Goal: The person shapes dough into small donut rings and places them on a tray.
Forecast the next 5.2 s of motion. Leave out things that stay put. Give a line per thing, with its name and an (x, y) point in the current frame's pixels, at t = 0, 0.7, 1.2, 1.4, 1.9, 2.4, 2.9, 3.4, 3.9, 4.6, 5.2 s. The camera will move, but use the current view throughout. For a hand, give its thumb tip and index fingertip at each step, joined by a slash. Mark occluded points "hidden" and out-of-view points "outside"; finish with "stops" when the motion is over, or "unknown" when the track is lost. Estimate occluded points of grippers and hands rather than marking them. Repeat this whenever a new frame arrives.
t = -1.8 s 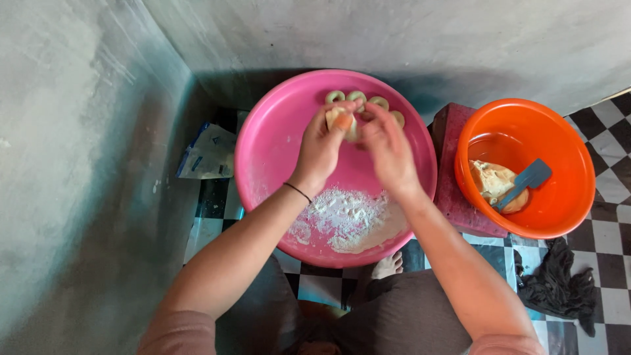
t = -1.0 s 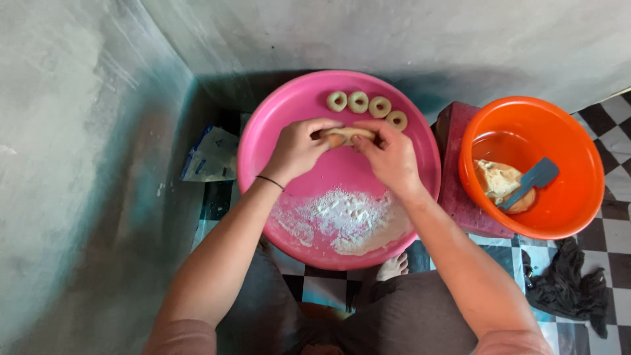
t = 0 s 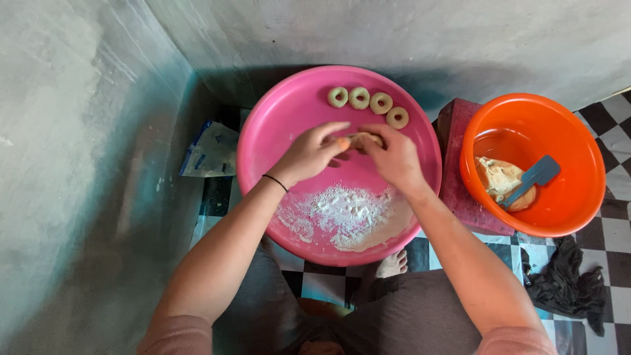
small piece of dough: (361, 140) (350, 139) (343, 130) (348, 134) (356, 137) (353, 145) (361, 125) (352, 141) stops
left hand: (345, 142)/(348, 126) (335, 135)/(335, 121) (344, 130)/(343, 124) (346, 139)/(347, 126) (348, 136)/(345, 128) (342, 138)/(341, 131) (347, 138)/(340, 123) (354, 143)/(351, 135) (338, 134)/(334, 121) (349, 134)/(353, 123) (350, 142)/(351, 131)
right hand: (360, 142)/(360, 130) (364, 142)/(363, 129) (343, 149)/(348, 129) (356, 140)/(366, 105) (351, 148)/(359, 125) (367, 153)/(359, 136) (363, 138)/(373, 126) (353, 144)/(356, 126) (367, 140)/(367, 125) stops

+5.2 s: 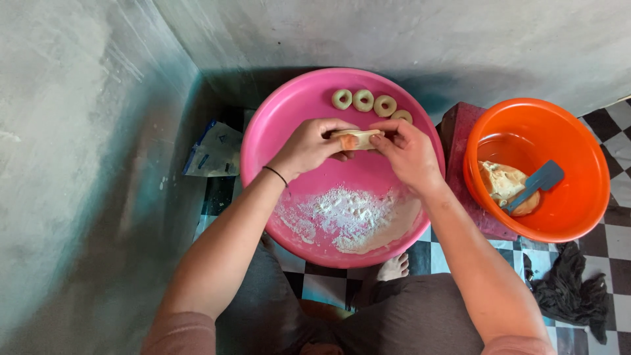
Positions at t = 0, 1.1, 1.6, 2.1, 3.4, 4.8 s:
right hand: (371, 141)/(374, 126) (358, 151)/(362, 125) (362, 148)/(365, 132) (369, 144)/(372, 128) (372, 141)/(372, 125) (376, 136)/(375, 114)

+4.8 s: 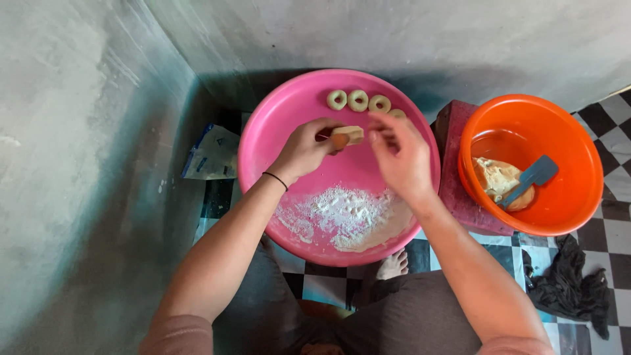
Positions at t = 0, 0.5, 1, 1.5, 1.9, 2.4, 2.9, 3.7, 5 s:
small piece of dough: (350, 135) (356, 137) hidden hidden hidden (360, 162) (356, 157) (351, 150) hidden
left hand: (346, 139)/(345, 127) (350, 133)/(347, 124) (333, 100)/(353, 118) (340, 98)/(384, 102) (331, 111)/(382, 109) (321, 111)/(344, 108) (301, 156)/(298, 147) (324, 155)/(324, 133) (319, 177)/(329, 135)
right hand: (371, 133)/(369, 111) (366, 144)/(364, 126) (329, 152)/(337, 118) (319, 160)/(326, 109) (313, 168)/(317, 121) (374, 124)/(358, 133) (350, 201)/(346, 203) (342, 161)/(352, 136) (338, 170)/(331, 155)

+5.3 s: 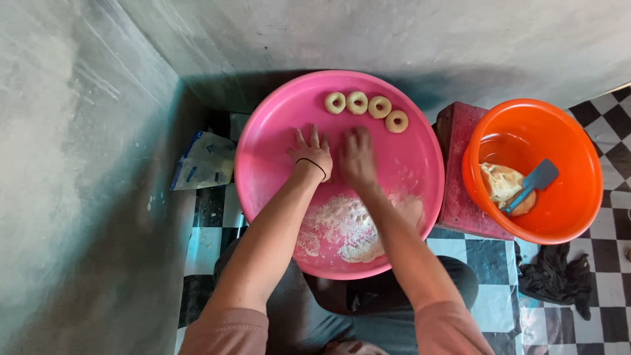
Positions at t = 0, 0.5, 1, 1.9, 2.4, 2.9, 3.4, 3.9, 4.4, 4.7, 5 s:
small piece of dough: hidden (392, 137) hidden hidden hidden hidden hidden (392, 134) (373, 146) (361, 153) (353, 159)
left hand: (316, 178)/(323, 136) (326, 178)/(321, 135) (324, 172)/(322, 131) (324, 174)/(323, 129) (320, 173)/(321, 130) (328, 172)/(322, 132) (320, 171)/(324, 131) (330, 173)/(323, 131) (322, 161)/(324, 130) (327, 174)/(323, 131) (329, 174)/(322, 132)
right hand: (340, 147)/(343, 133) (383, 135)/(391, 119) (338, 172)/(334, 150) (351, 176)/(336, 156) (350, 154)/(348, 141) (363, 163)/(360, 164) (353, 151)/(351, 150) (390, 131)/(392, 123) (342, 177)/(336, 155) (368, 146)/(371, 130) (355, 148)/(357, 130)

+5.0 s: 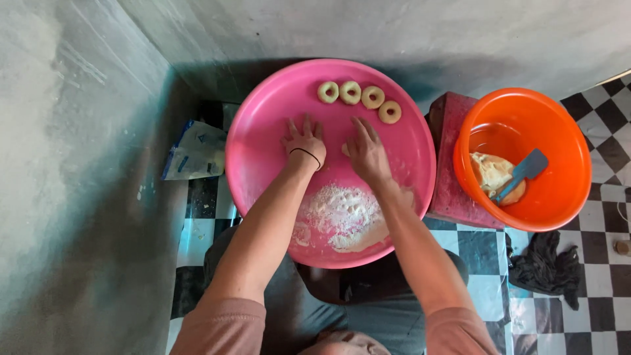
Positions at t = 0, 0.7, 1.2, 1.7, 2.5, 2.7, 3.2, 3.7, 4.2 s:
left hand: (325, 165)/(318, 123) (317, 161)/(317, 122) (325, 168)/(319, 125) (317, 165)/(318, 123) (314, 163)/(318, 123) (312, 166)/(318, 123) (314, 165)/(318, 123) (322, 165)/(319, 121) (313, 166)/(317, 124)
right hand: (350, 138)/(352, 120) (338, 153)/(338, 136) (370, 157)/(366, 153) (339, 148)/(336, 142) (338, 148)/(338, 139) (332, 171)/(328, 155) (338, 154)/(338, 139) (358, 146)/(359, 134) (332, 159)/(330, 140)

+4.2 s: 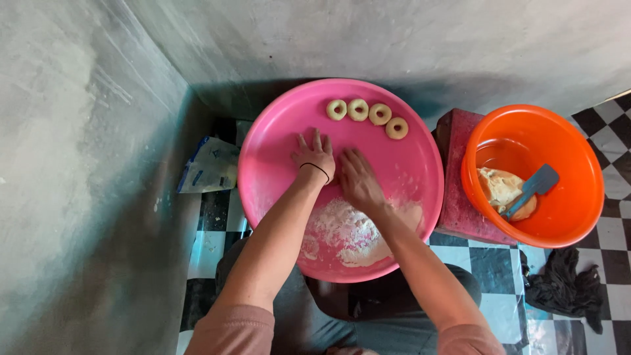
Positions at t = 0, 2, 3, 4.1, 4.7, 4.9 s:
small piece of dough: hidden (383, 145) (359, 163) hidden hidden hidden
right hand: (340, 171)/(339, 154) (371, 152)/(378, 131) (366, 161)/(368, 148) (349, 164)/(350, 143) stops

